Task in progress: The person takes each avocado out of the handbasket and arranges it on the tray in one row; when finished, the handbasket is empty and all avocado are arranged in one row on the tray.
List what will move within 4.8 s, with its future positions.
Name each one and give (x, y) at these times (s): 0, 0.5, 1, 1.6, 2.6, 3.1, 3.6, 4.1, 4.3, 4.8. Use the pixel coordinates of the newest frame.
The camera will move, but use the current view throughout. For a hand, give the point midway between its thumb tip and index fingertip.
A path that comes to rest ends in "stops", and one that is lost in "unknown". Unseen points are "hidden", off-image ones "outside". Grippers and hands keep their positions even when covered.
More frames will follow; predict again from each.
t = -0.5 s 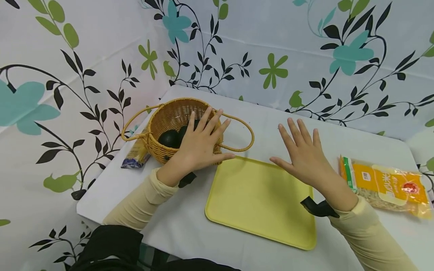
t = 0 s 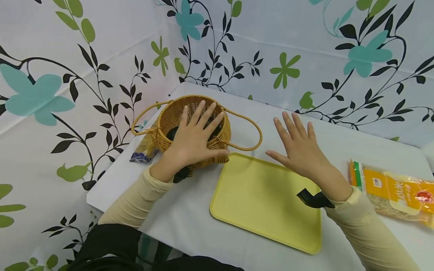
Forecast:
left hand: (222, 132) (183, 124) (165, 127) stops

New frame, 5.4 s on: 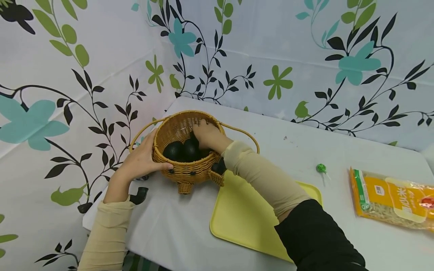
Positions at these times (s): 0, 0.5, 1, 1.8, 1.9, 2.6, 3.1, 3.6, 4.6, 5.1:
dark green avocado: (199, 141) (203, 118) (239, 114) (282, 129) (286, 130) (309, 135) (324, 139) (341, 141) (350, 154) (348, 159)
right hand: (192, 137) (198, 118) (230, 112) (267, 126) (271, 127) (292, 132) (307, 135) (324, 138) (332, 149) (331, 154)

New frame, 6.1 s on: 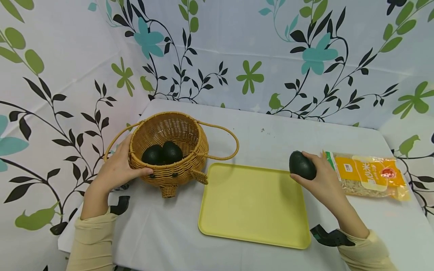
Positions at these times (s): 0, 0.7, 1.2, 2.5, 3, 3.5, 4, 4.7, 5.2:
dark green avocado: (302, 166) (296, 177) (295, 179) (293, 178) (294, 181) stops
right hand: (292, 163) (288, 174) (286, 176) (285, 174) (290, 169) (292, 167) (290, 160) (282, 149) (271, 144)

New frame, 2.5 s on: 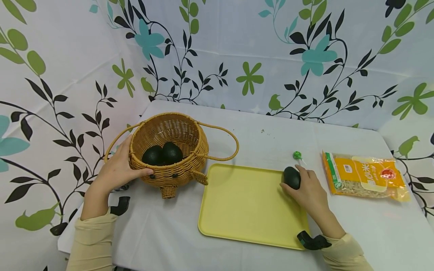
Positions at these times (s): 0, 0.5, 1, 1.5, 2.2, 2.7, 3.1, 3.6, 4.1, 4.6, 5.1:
right hand: (285, 175) (290, 170) (292, 167) (290, 160) (282, 149) (271, 144) (252, 142) (229, 136) (216, 129) (204, 120) (193, 114)

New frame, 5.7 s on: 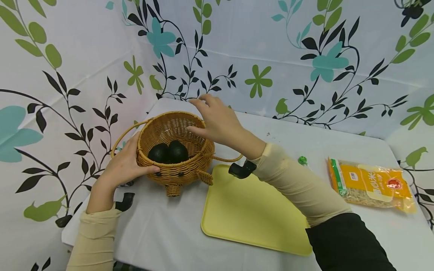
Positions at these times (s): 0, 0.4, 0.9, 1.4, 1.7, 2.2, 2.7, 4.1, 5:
dark green avocado: (178, 152) (178, 152) (178, 152) (178, 152) (178, 152) (178, 152) (176, 146) (170, 133) (174, 124)
right hand: (186, 115) (176, 118) (163, 111) (164, 124) (168, 131) (171, 151) (172, 145) (165, 131) (165, 122)

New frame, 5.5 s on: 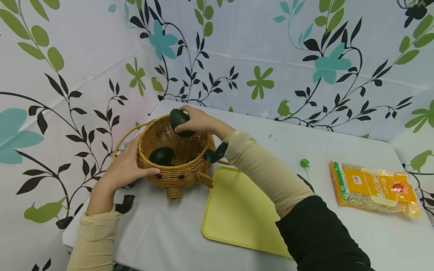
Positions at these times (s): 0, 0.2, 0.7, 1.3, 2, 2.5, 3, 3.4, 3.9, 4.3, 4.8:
dark green avocado: (182, 123) (185, 123) (190, 121) (201, 116) (218, 114) (227, 111) (235, 112) (243, 113) (256, 117) (265, 118) (275, 121)
right hand: (173, 120) (175, 119) (181, 116) (192, 113) (209, 108) (218, 106) (227, 107) (236, 108) (248, 111) (257, 111) (267, 115)

